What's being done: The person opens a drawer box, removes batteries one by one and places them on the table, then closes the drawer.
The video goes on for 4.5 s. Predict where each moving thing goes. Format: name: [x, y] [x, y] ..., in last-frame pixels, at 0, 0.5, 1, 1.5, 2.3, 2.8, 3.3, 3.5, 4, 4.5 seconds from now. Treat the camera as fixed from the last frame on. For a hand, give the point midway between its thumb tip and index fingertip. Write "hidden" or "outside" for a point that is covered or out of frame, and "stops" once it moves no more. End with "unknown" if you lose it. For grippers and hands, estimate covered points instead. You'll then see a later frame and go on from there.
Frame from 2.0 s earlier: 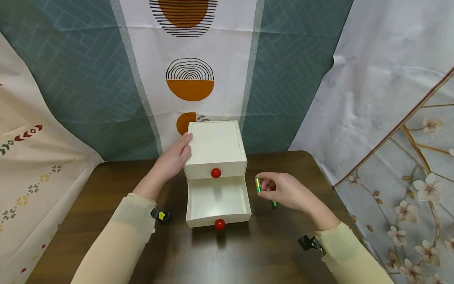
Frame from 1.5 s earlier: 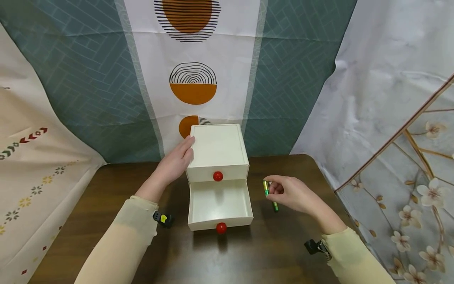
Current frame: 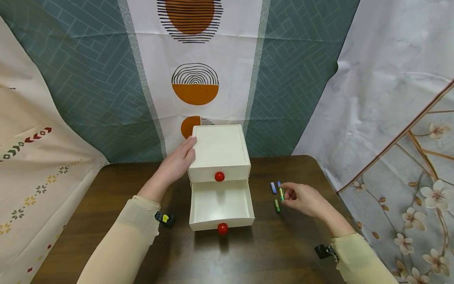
green and gold battery: [282, 194] [284, 197] [284, 199] [284, 202] stops
right hand: [280, 195] [281, 199] [282, 202] stops

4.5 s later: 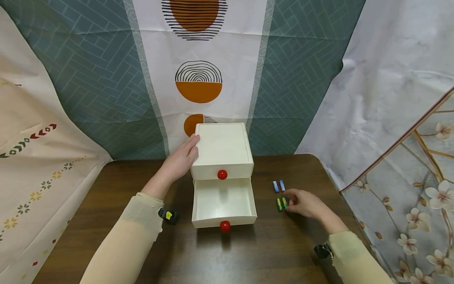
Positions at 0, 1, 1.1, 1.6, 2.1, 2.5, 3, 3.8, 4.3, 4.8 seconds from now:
right hand: [283, 203] [273, 201] [271, 201] [262, 208] [255, 214] [248, 221] [240, 229] [227, 234] [224, 235] [223, 234]

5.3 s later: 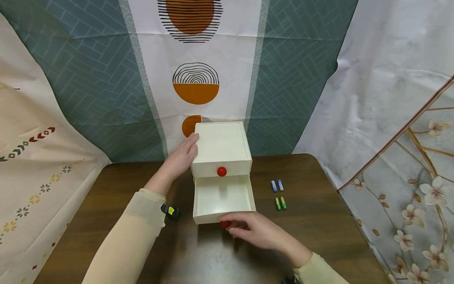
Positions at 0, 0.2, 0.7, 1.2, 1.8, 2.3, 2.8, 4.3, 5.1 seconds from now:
white drawer with red knob: [223, 201] [223, 200] [224, 197] [223, 193] [223, 188] [222, 185] [222, 182] stops
right hand: [223, 228] [223, 226] [223, 222] [221, 214] [220, 203] [220, 192] [219, 186] [220, 198] [219, 196]

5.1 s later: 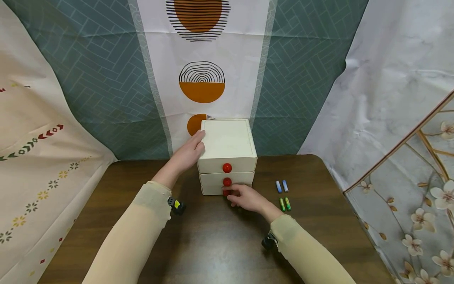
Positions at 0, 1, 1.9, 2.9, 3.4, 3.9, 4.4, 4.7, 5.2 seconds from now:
white drawer with red knob: [226, 190] [225, 190] [226, 195] [226, 200] [226, 201] [226, 206] [226, 210] stops
right hand: [223, 195] [222, 194] [222, 203] [222, 213] [222, 216] [223, 225] [222, 234] [223, 236] [223, 239]

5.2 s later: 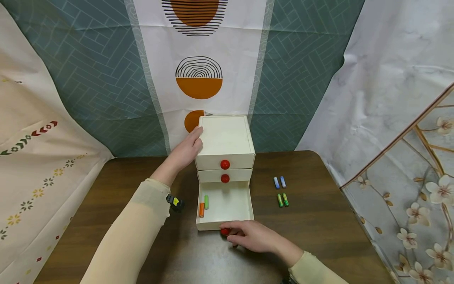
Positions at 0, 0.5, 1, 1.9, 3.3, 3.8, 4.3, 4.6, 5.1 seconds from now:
right hand: [221, 235] [223, 234] [222, 227] [218, 206] [211, 203] [208, 200] [206, 201] stops

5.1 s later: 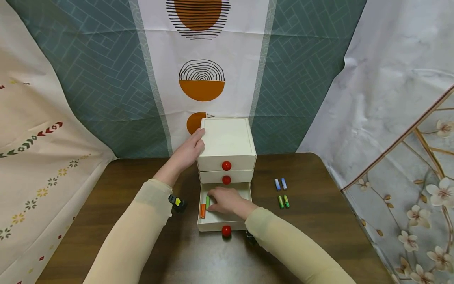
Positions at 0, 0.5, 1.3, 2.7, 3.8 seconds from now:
light green battery: [208, 203] [208, 202] [208, 202] [212, 205] [222, 201]
right hand: [206, 204] [205, 204] [206, 205] [212, 209] [219, 203]

